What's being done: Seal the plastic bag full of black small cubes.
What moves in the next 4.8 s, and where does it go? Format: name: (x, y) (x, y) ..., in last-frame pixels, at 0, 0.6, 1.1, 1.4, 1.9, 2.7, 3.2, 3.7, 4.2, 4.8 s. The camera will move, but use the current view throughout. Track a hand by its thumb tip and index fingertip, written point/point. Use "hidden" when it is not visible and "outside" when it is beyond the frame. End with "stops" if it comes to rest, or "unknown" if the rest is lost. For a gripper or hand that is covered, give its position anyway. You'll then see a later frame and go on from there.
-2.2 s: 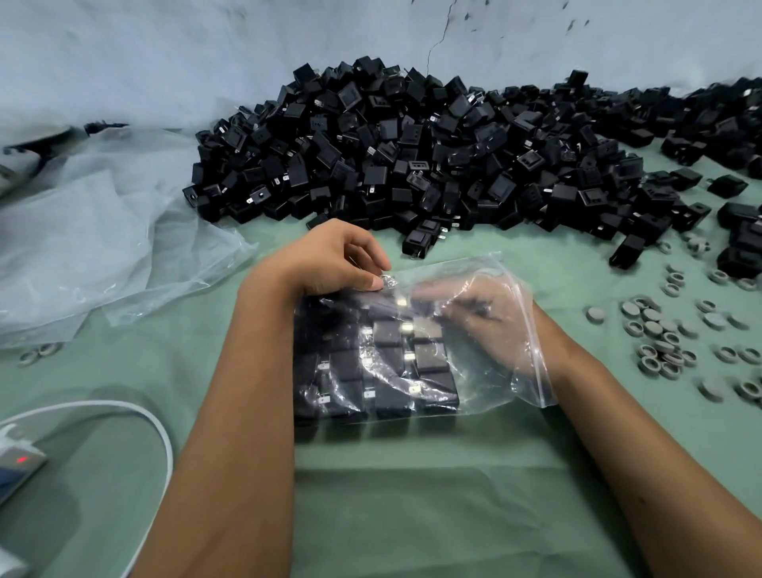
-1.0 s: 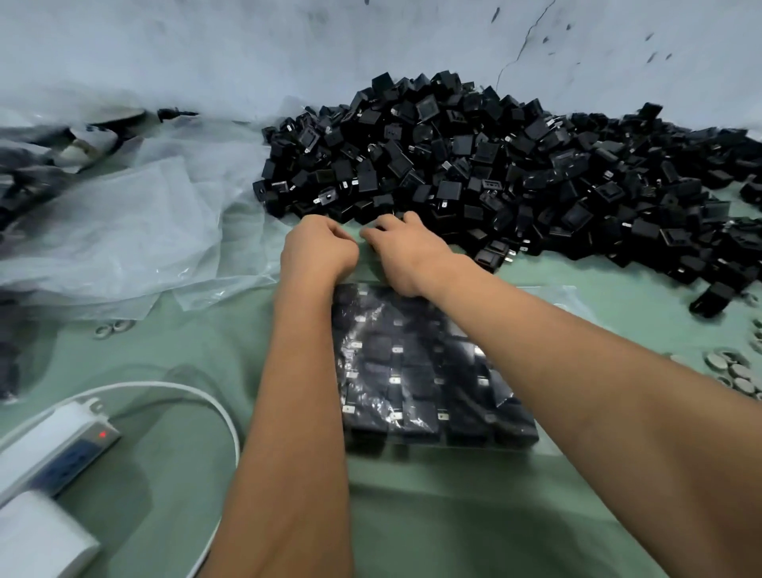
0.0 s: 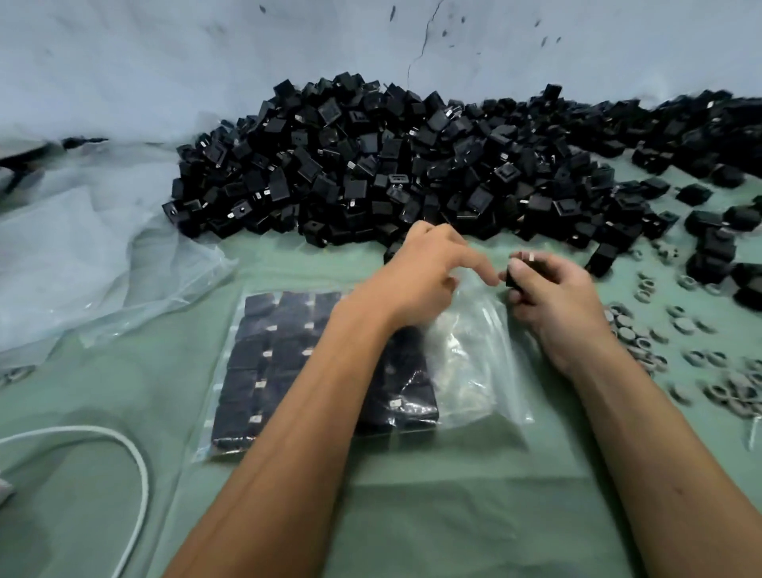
black cube charger: (518, 274) (467, 302) (451, 296) (439, 293) (411, 300) (404, 295) (405, 293) (403, 294) stops
left hand: (447, 277)/(494, 277) (462, 281)/(469, 268) (398, 300)/(398, 297) (398, 307)/(396, 303) (382, 271)/(390, 267) (378, 276)/(379, 281) (373, 282)/(372, 287) (370, 283)/(374, 285) (325, 285)/(331, 284) (308, 285)/(315, 286)
right hand: (512, 260)/(506, 260) (451, 298)/(459, 285) (443, 311)/(442, 300) (434, 294)/(429, 289) (420, 300)/(413, 295) (423, 303)/(402, 280) (438, 299)/(405, 293) (424, 305)/(400, 297) (424, 304)/(403, 288) (421, 308)/(418, 322)

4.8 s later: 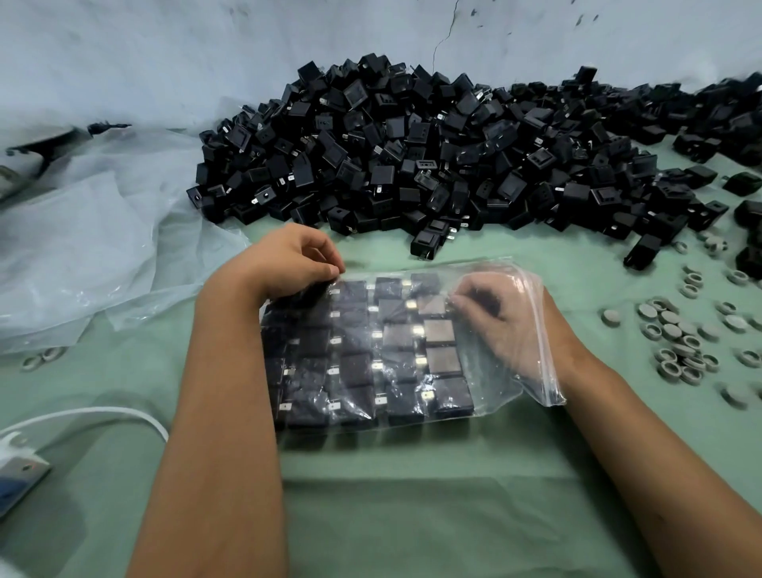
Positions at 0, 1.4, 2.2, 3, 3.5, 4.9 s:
black cube charger: hidden hidden hidden (541, 252) (504, 316) (498, 390)
left hand: (332, 272)/(340, 274) (306, 251)/(314, 257) (240, 259)/(254, 244) (247, 248)/(263, 233) (314, 261)/(313, 279) (479, 284)/(527, 269)
right hand: (450, 298)/(449, 312) (513, 272)/(513, 280) (314, 241)/(274, 204) (541, 230)/(524, 228) (501, 289)/(480, 289) (491, 367)/(488, 363)

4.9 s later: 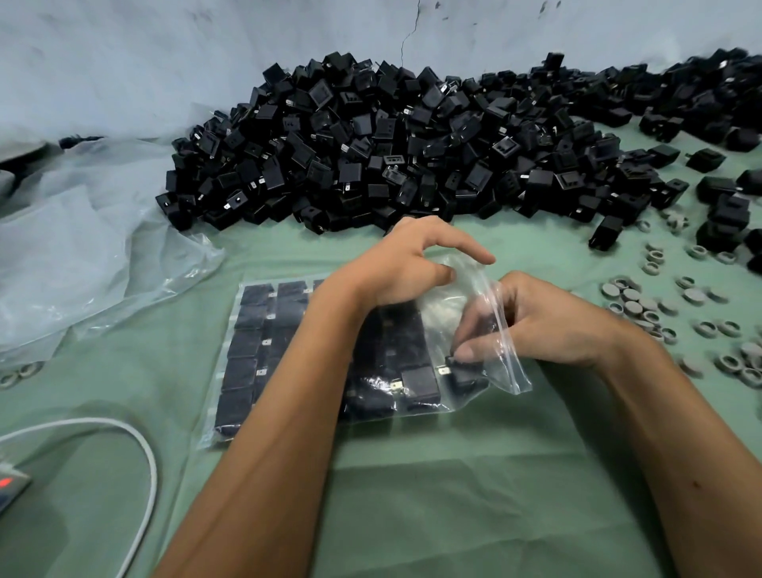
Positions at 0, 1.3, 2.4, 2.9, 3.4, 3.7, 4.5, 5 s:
black cube charger: hidden hidden (311, 219) (516, 290) (481, 307) (463, 324) (452, 349) (452, 344)
left hand: (445, 275)/(489, 257) (424, 262)/(431, 246) (256, 238)/(268, 229) (425, 245)/(445, 230) (464, 273)/(476, 265) (457, 273)/(481, 254) (465, 272)/(472, 268) (455, 264)/(461, 260)
right hand: (456, 354)/(453, 350) (497, 260)/(501, 269) (296, 239)/(305, 218) (488, 255)/(500, 278) (486, 305)/(463, 287) (467, 321)/(461, 315) (445, 339)/(458, 343) (460, 351)/(452, 332)

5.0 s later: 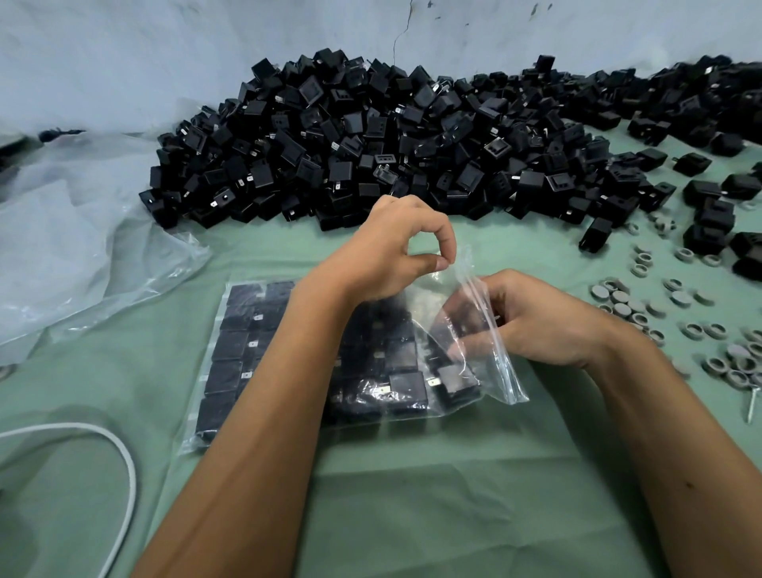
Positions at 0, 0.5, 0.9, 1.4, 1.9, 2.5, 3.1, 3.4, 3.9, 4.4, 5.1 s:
black cube charger: (443, 346) (443, 342) (440, 345) (497, 272) (412, 230) (87, 199) (59, 248) stops
black cube charger: hidden hidden hidden hidden hidden hidden hidden hidden (279, 238) (289, 245) (514, 237)
left hand: (446, 264)/(453, 261) (418, 246)/(425, 242) (410, 238)/(414, 239) (398, 227)/(400, 234) (382, 224)/(379, 224) (36, 256)/(24, 250) (165, 234)/(157, 224) (176, 230)/(167, 221) (180, 229)/(172, 219) (194, 225)/(188, 216) (320, 199)/(321, 193)
right hand: (450, 353)/(443, 333) (447, 344)/(435, 334) (438, 342)/(428, 340) (479, 277)/(491, 265) (406, 213)/(397, 224) (121, 202)/(119, 194) (296, 233)/(294, 223) (296, 232)/(293, 197) (270, 253)/(281, 240) (285, 258)/(266, 233) (503, 195)/(496, 228)

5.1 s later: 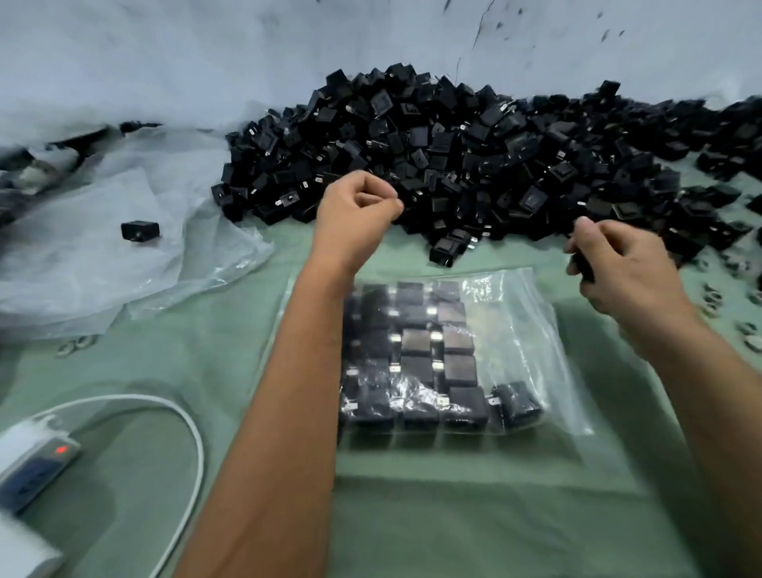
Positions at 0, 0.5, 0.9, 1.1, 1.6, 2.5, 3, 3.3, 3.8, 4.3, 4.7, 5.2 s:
black cube charger: (585, 263) (531, 330) (513, 369) (511, 372) stops
black cube charger: hidden (378, 225) (378, 225) (378, 225) (378, 225) (378, 225) (378, 225) (378, 225) (378, 225) (374, 220) (371, 217) (367, 213)
left hand: (393, 209)/(395, 202) (525, 302)/(544, 296) (526, 303)/(537, 294) (528, 302)/(539, 293) (531, 301)/(541, 295) (533, 299)/(544, 293) (535, 301)/(546, 295) (535, 302)/(547, 295) (512, 283)/(526, 267) (372, 246)/(382, 244) (310, 247)/(323, 244) (325, 230)/(342, 222)
right hand: (577, 221)/(565, 252) (534, 333)/(526, 317) (513, 363)/(508, 360) (509, 362)/(504, 362) (530, 416)/(499, 360) (525, 403)/(520, 375) (528, 407)/(516, 374) (523, 403)/(518, 379) (529, 369)/(523, 355) (415, 229)/(417, 231) (360, 249)/(350, 227) (372, 221)/(368, 219)

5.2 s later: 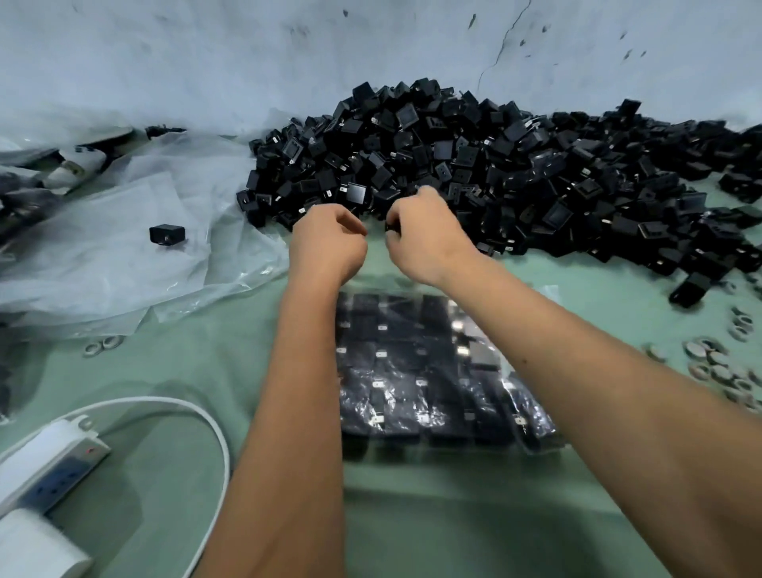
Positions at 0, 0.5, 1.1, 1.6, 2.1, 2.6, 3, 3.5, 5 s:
black cube charger: (393, 224) (593, 310) (551, 325) (525, 353) (521, 356) stops
black cube charger: hidden hidden hidden hidden hidden hidden hidden (486, 267) (605, 322)
left hand: (352, 240)/(369, 232) (530, 298)/(577, 296) (552, 306)/(565, 301) (552, 307)/(565, 302) (557, 305)/(570, 301) (549, 296)/(565, 288) (504, 274)/(508, 267) (470, 280)/(477, 282) (545, 307)/(561, 305)
right hand: (398, 233)/(393, 230) (597, 275)/(584, 305) (555, 334)/(548, 316) (534, 363)/(522, 345) (532, 352)/(516, 345) (538, 333)/(531, 340) (585, 294)/(570, 304) (485, 263)/(474, 261) (584, 280)/(570, 306)

